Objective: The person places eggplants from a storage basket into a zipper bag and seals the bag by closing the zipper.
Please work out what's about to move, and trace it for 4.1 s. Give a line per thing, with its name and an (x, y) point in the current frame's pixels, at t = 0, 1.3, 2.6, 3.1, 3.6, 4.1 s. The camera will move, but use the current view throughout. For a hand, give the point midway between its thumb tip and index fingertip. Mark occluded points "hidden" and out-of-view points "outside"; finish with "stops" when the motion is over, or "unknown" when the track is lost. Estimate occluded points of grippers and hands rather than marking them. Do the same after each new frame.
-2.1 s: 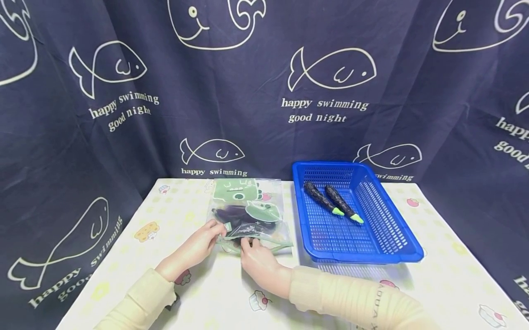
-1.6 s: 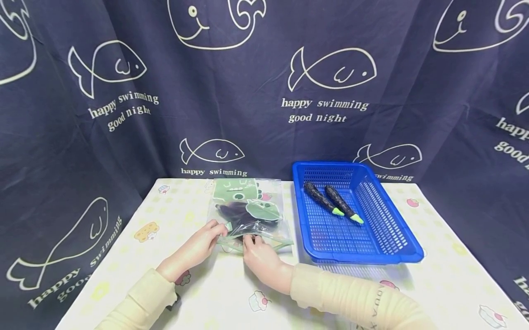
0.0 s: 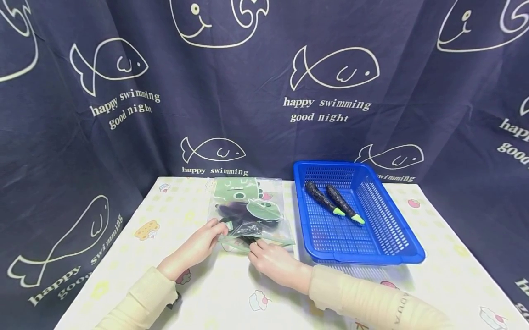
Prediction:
dark purple eggplant with green stem: (242, 238) (233, 229) stops
right hand: (261, 260) (260, 255) (276, 243) (287, 230) (298, 210) (305, 201)

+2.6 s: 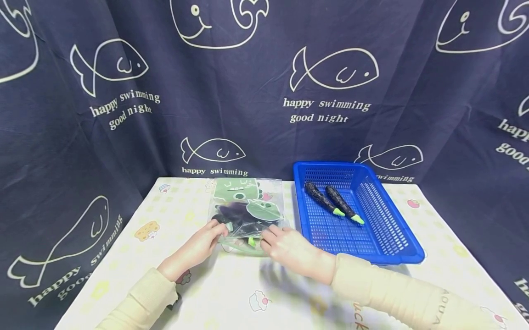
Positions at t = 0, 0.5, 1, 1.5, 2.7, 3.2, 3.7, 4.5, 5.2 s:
right hand: (276, 243) (287, 231) (298, 210) (304, 201) (316, 189) (317, 189) (319, 190) (321, 195) (324, 197)

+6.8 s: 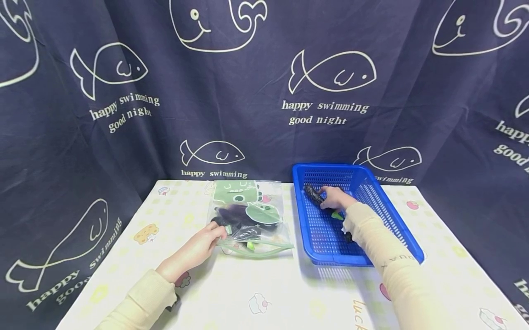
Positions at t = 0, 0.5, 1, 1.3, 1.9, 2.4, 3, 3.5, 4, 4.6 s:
dark purple eggplant with green stem: (322, 203) (322, 200) (321, 199) (321, 198) (320, 195) (316, 196) (310, 197) (303, 202) (301, 206) (292, 219)
right hand: (326, 201) (326, 198) (325, 196) (325, 195) (324, 193) (318, 192) (313, 192) (306, 199) (303, 203) (296, 217)

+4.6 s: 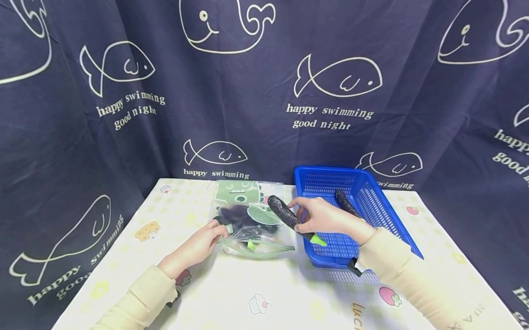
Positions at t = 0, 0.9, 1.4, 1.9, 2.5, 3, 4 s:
dark purple eggplant with green stem: (294, 222) (278, 242) (271, 254) (267, 262) (265, 261) (260, 259) (250, 256)
right hand: (297, 219) (279, 241) (272, 253) (269, 261) (267, 260) (263, 258) (255, 258)

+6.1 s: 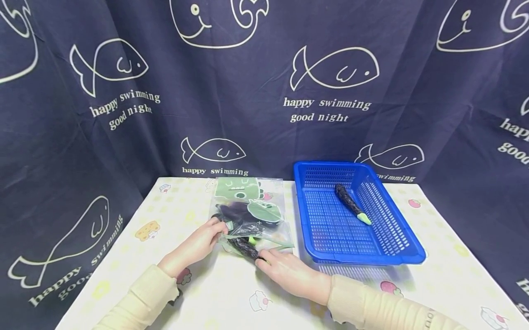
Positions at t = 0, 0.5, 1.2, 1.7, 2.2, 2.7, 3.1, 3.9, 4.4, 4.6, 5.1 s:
dark purple eggplant with green stem: (235, 228) (235, 228) (232, 225) (230, 220) (230, 216) stops
dark purple eggplant with green stem: (252, 253) (249, 252) (239, 244) (235, 241) (232, 238) (231, 235) (232, 235) (230, 233) stops
right hand: (268, 266) (263, 262) (253, 257) (249, 255) (246, 249) (248, 249) (257, 256) (256, 253) (252, 251) (253, 252) (260, 253)

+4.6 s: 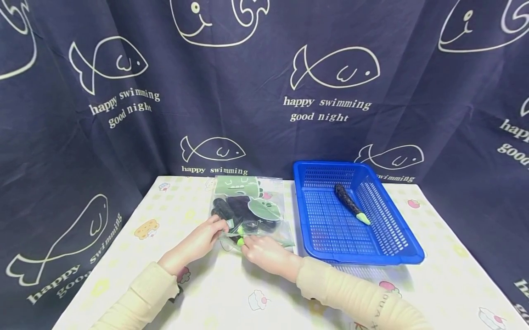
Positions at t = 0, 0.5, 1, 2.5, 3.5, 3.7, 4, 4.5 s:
right hand: (252, 251) (259, 252) (270, 240) (315, 192) (333, 183) (335, 183) (338, 184) (340, 190)

